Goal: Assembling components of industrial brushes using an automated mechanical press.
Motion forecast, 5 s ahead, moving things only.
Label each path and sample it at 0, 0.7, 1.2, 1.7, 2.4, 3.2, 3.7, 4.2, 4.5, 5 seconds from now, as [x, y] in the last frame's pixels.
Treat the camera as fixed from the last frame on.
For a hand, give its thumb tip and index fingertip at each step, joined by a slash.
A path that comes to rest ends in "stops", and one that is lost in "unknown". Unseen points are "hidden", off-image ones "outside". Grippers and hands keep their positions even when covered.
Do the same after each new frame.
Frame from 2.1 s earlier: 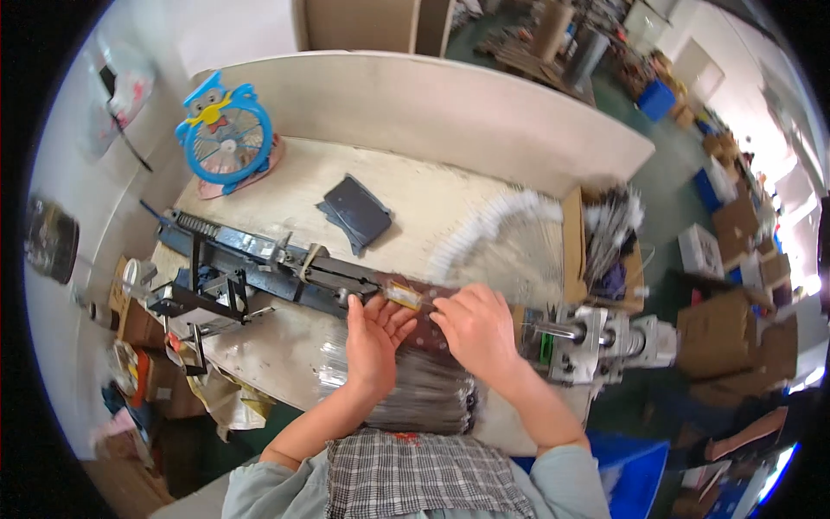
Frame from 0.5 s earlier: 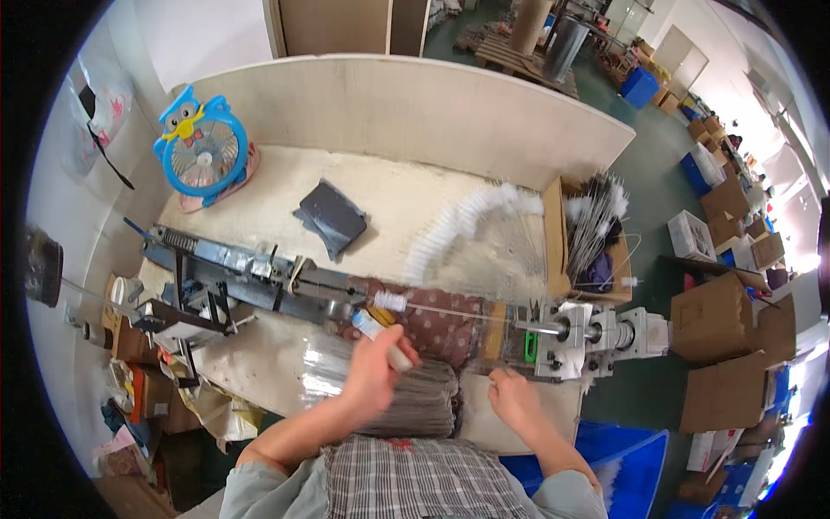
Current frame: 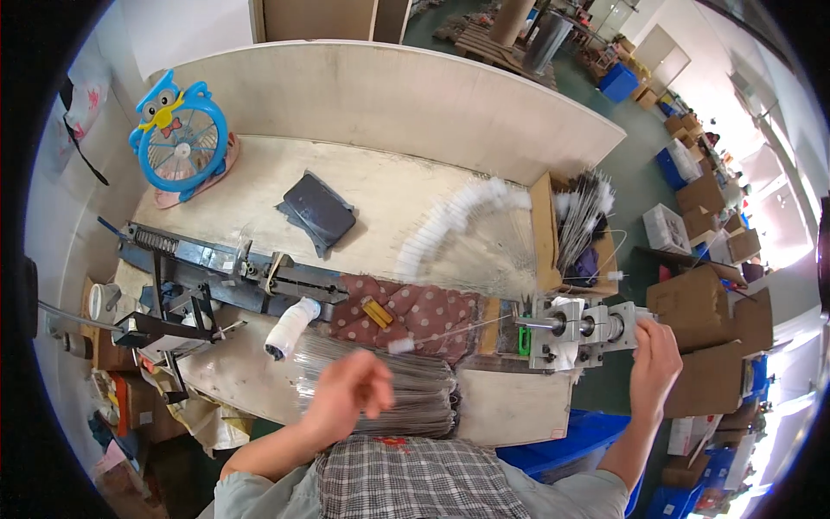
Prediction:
white wrapped lever handle: [288, 330] [288, 330] [288, 330] [359, 339] [347, 336] hidden hidden hidden hidden hidden
small yellow bristle clamp: [377, 313] [377, 313] hidden hidden [380, 329] [419, 297] [429, 327] [384, 298] stops
wire brush with white bristles: [449, 332] [436, 313] hidden hidden hidden hidden hidden hidden hidden hidden
wire brush stem: hidden [490, 313] [439, 311] [434, 311] [426, 310] stops
tuft of white bristles: hidden hidden hidden hidden hidden [370, 322] [390, 298] [369, 295] stops
left hand: [360, 350]/[380, 373] [468, 308]/[470, 296] [314, 340]/[324, 342] [356, 330]/[339, 346] [291, 322]/[289, 320] [366, 333]/[375, 335] [392, 310]/[399, 309] [363, 305]/[376, 314] [348, 298]/[377, 298] [350, 301]/[375, 297]
right hand: [640, 334]/[640, 323] [492, 320]/[495, 318] [354, 304]/[356, 300] [360, 298]/[364, 295] [382, 338]/[384, 324] [436, 305]/[434, 290] [442, 330]/[441, 314] [387, 294]/[388, 290] [383, 300]/[386, 287] [383, 308]/[388, 283]

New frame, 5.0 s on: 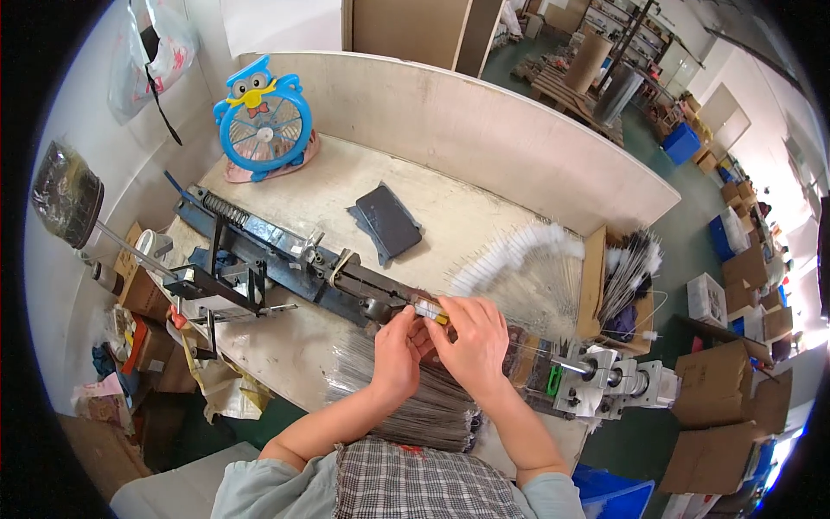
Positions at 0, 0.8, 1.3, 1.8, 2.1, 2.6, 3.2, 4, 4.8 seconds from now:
white wrapped lever handle: [392, 343] [392, 343] [392, 343] [392, 343] [392, 343] [392, 343] [392, 343] [392, 343] [411, 351]
wire brush stem: [477, 331] [477, 331] [477, 331] [477, 331] [477, 331] [477, 331] [476, 333] [508, 338] [508, 338]
tuft of white bristles: [428, 310] [423, 312] [427, 311] [425, 314] [423, 313] [430, 315] [446, 321] stops
left hand: [406, 309]/[429, 311] [423, 317]/[423, 312] [422, 315]/[428, 310] [406, 314]/[422, 311] [402, 311]/[424, 308] [423, 317]/[425, 313] [378, 308]/[419, 310] [203, 327]/[214, 330] [414, 344]/[416, 344]
right hand: [435, 322]/[445, 301] [438, 329]/[434, 311] [442, 328]/[438, 311] [432, 324]/[433, 308] [429, 323]/[429, 307] [442, 326]/[446, 311] [459, 339]/[462, 328] [475, 417]/[479, 411] [496, 432]/[488, 423]

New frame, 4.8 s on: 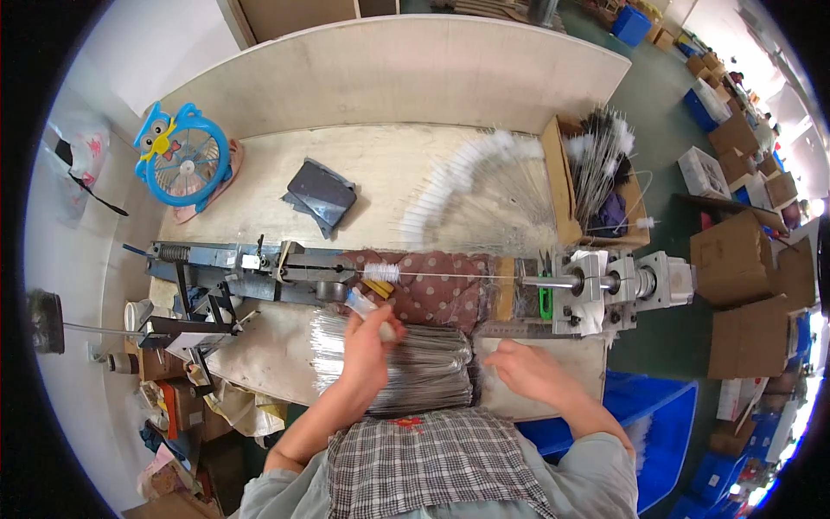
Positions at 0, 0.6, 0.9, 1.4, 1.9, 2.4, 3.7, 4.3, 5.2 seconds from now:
white wrapped lever handle: [373, 318] [281, 313] [281, 313] [281, 313] [324, 319] [352, 315] stops
small yellow bristle clamp: [377, 285] [377, 285] [377, 285] [377, 285] [377, 285] [377, 285] [421, 273] [375, 265] [378, 263]
wire brush stem: hidden hidden [501, 240] [440, 286] [434, 277] [423, 280] stops
tuft of white bristles: [381, 271] [381, 271] [400, 300] hidden hidden hidden hidden hidden hidden
tuft of white bristles: hidden hidden hidden hidden hidden hidden [396, 282] [368, 272] [357, 270]
left hand: [376, 309]/[381, 308] [373, 326]/[395, 350] [491, 280]/[492, 271] [400, 331]/[403, 318] [325, 296]/[353, 314] [368, 306]/[370, 311] [398, 293]/[408, 293] [368, 280]/[378, 284] [369, 279]/[377, 274]
right hand: [502, 375]/[491, 367] [638, 305]/[631, 294] [542, 275]/[538, 263] [444, 287]/[448, 282] [354, 276]/[359, 273] [401, 318]/[397, 306] [437, 275]/[434, 260] [388, 271]/[389, 259] [384, 283]/[374, 268]

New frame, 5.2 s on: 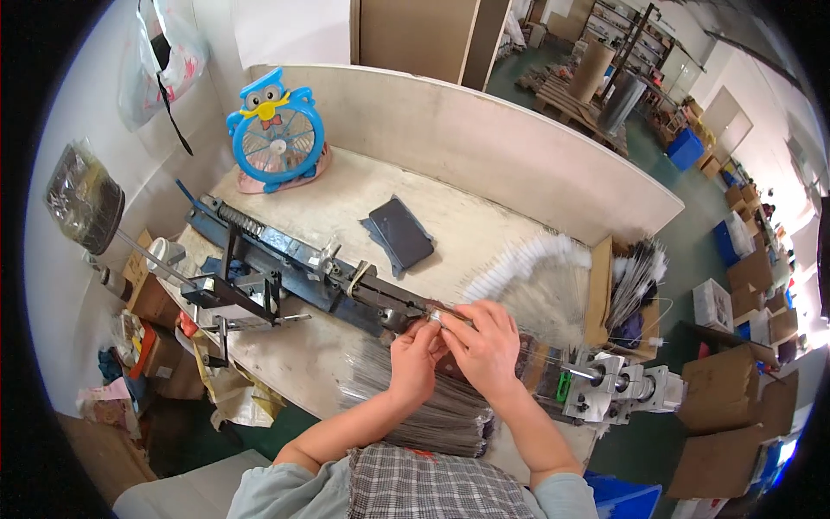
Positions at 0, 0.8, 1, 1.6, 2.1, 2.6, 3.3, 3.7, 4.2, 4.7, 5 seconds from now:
white wrapped lever handle: [419, 349] [419, 349] [419, 349] [419, 349] [419, 349] [419, 349] [419, 349] [428, 363] [393, 336] stops
small yellow bristle clamp: [454, 315] [443, 317] [449, 318] [449, 316] [446, 332] stops
wire brush stem: [493, 340] [493, 340] [493, 340] [493, 340] [487, 346] [507, 342] [507, 342] [507, 342] [507, 342] [521, 305] hidden
wire brush stem: hidden hidden hidden hidden hidden hidden hidden hidden [556, 328] [549, 356] [496, 343]
tuft of white bristles: [436, 315] [442, 323] [447, 323] [448, 322] [460, 327] [460, 327] [460, 327] [460, 327] [460, 327] hidden hidden
left hand: [434, 325]/[442, 323] [427, 325]/[441, 322] [431, 326]/[446, 322] [430, 324]/[441, 323] [398, 320]/[440, 321] [363, 341]/[365, 329] [291, 351]/[305, 347] [436, 341]/[445, 347] [509, 394]/[506, 386] [518, 315]/[523, 308] [460, 369]/[467, 359]
right hand: [449, 333]/[449, 318] [449, 334]/[452, 315] [459, 335]/[467, 318] [451, 331]/[461, 309] [475, 348]/[477, 341] [475, 413]/[477, 410] [504, 410]/[499, 404] [497, 411]/[494, 402] [600, 367]/[601, 355] [554, 358]/[552, 355] [506, 349]/[506, 342]

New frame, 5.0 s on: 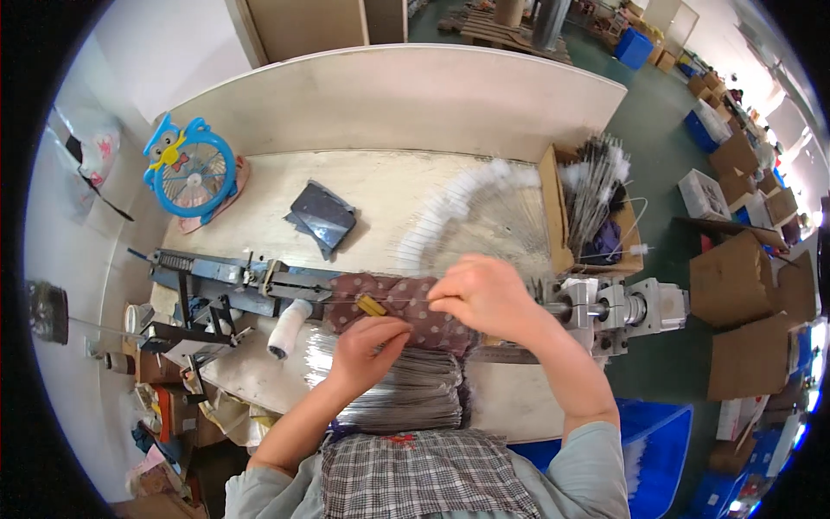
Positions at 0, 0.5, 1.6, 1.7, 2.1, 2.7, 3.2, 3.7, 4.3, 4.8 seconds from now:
white wrapped lever handle: [288, 328] [333, 337] [350, 331] stops
small yellow bristle clamp: [372, 308] hidden [374, 332] [375, 333] [401, 296] [381, 283] [369, 297] [362, 286] [353, 292] [349, 293]
left hand: [404, 337]/[407, 325] [323, 311]/[348, 325] [238, 337]/[249, 342] [239, 340]/[250, 342] [344, 336]/[357, 342] [366, 299]/[378, 302] [343, 292]/[376, 293] [360, 300]/[368, 295] stops
right hand: [440, 305]/[440, 297] [348, 296]/[353, 296] [381, 333]/[386, 322] [382, 335]/[388, 324] [421, 304]/[419, 290] [401, 286]/[403, 275] [379, 298]/[382, 288] [377, 303]/[368, 287] stops

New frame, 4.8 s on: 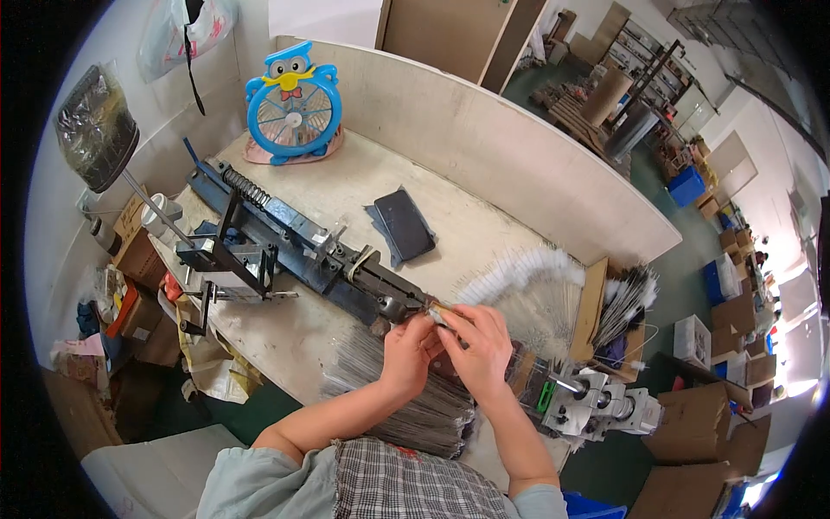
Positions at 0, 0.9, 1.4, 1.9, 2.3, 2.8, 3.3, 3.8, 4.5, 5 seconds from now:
white wrapped lever handle: [397, 341] [397, 341] [397, 341] [397, 341] [398, 344] [337, 301] [364, 330] [364, 330] [402, 348] [394, 341]
small yellow bristle clamp: [438, 311] [448, 331] [448, 331] [448, 331] [448, 331] [448, 331] [448, 331] [448, 331] [448, 331] [432, 353]
wire brush stem: [477, 337] [487, 343] [514, 348] [514, 348] [514, 348] [514, 348] [499, 323] hidden hidden hidden
wire brush stem: hidden hidden hidden hidden hidden [564, 325] [526, 353] [483, 344] [475, 339] [475, 339]
left hand: [428, 317]/[437, 318] [398, 309]/[433, 314] [277, 306]/[283, 301] [194, 310]/[206, 310] [414, 350]/[410, 337] [427, 383]/[432, 400] [496, 342]/[498, 334] [366, 322]/[389, 351] [409, 327]/[405, 340] [306, 300]/[311, 305]
right hand: [447, 330]/[449, 314] [464, 345]/[471, 338] [459, 408]/[460, 407] [478, 406]/[477, 409] [488, 409]/[484, 401] [596, 378]/[598, 360] [537, 358]/[537, 351] [424, 319]/[429, 318] [443, 348]/[447, 341] [429, 360]/[436, 350]

